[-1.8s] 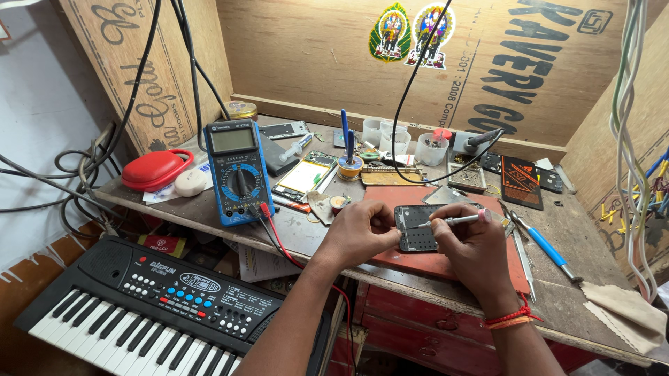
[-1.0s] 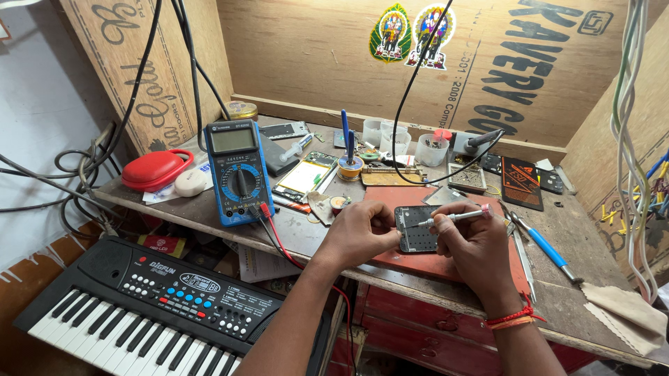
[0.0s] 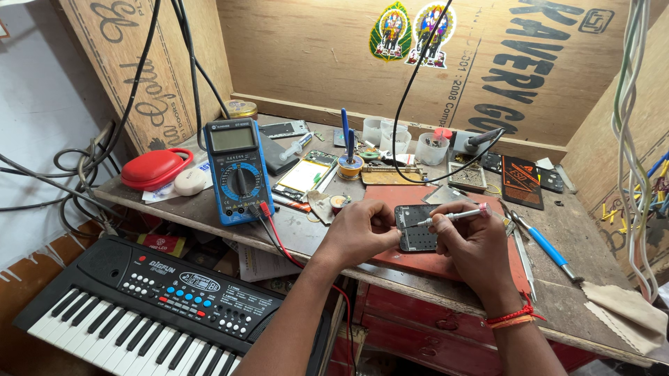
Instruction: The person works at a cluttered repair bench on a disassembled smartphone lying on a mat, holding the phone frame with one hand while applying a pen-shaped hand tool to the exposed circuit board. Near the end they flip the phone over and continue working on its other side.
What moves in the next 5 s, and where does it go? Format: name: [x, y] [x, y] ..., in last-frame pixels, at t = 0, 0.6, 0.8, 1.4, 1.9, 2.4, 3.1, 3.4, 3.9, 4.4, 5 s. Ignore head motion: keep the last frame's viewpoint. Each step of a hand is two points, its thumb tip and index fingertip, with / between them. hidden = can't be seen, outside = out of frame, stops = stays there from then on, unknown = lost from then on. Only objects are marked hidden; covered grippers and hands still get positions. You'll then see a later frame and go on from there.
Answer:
silver precision screwdriver with pink cap: [446, 217] [446, 217] [446, 217] [446, 218] [467, 205] [436, 216] stops
left hand: [396, 236]/[389, 229] [396, 236]/[388, 229] [396, 236]/[388, 229] [396, 236]/[388, 229] [397, 235]/[388, 228] [397, 233]/[388, 229] [401, 226]/[386, 228] [386, 204]/[381, 222] [398, 229]/[385, 229] [403, 222]/[384, 228] [387, 206]/[381, 221]
right hand: [436, 218]/[432, 218] [434, 218]/[431, 217] [435, 218]/[431, 217] [435, 219]/[431, 219] [451, 203]/[445, 194] [421, 224]/[428, 201] [421, 226]/[429, 205] stops

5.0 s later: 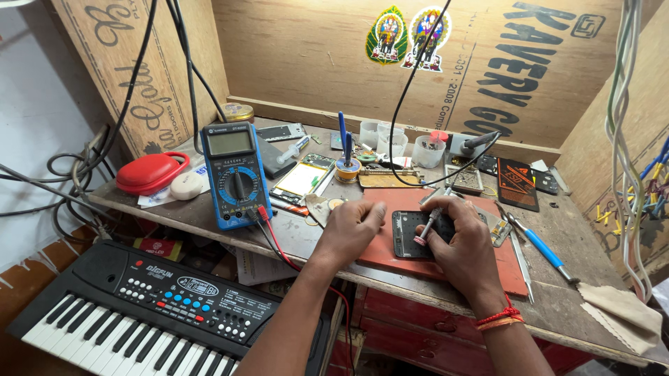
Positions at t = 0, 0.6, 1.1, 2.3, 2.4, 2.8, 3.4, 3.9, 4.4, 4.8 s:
black smartphone frame: [439, 234] [432, 239] [430, 241] [409, 221] [410, 219] stops
silver precision screwdriver with pink cap: [432, 219] [495, 214] [488, 211] [439, 211] [441, 212] [447, 201] [454, 207] stops
left hand: [385, 208]/[378, 224] [395, 236]/[387, 206] [404, 261]/[390, 210] [390, 241]/[388, 199] [388, 237]/[387, 195] [378, 227]/[380, 188] [378, 220]/[380, 196] [375, 220]/[379, 197] [377, 216]/[378, 201] [378, 215]/[377, 204]
right hand: [421, 228]/[428, 208] [483, 197]/[481, 193] [477, 201]/[479, 188] [425, 203]/[430, 188] [426, 204]/[434, 185] [431, 202]/[442, 180] [449, 207]/[445, 191] stops

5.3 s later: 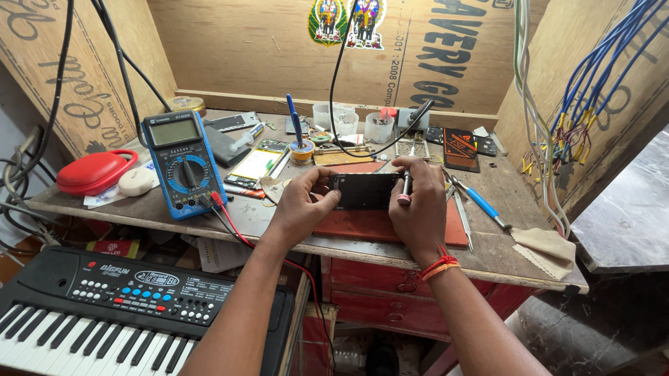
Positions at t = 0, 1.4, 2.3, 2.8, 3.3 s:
black smartphone frame: [366, 191] [366, 191] [365, 203] [381, 212] [376, 206]
silver precision screwdriver with pink cap: [407, 181] [408, 181] [422, 182] [468, 176] [469, 181]
left hand: [338, 193]/[338, 181] [339, 193]/[339, 180] [343, 220]/[351, 189] [358, 232]/[351, 193] [352, 221]/[348, 185]
right hand: [402, 180]/[398, 164] [402, 180]/[398, 164] [414, 183]/[414, 162] [491, 165]/[456, 159] [490, 167]/[458, 168]

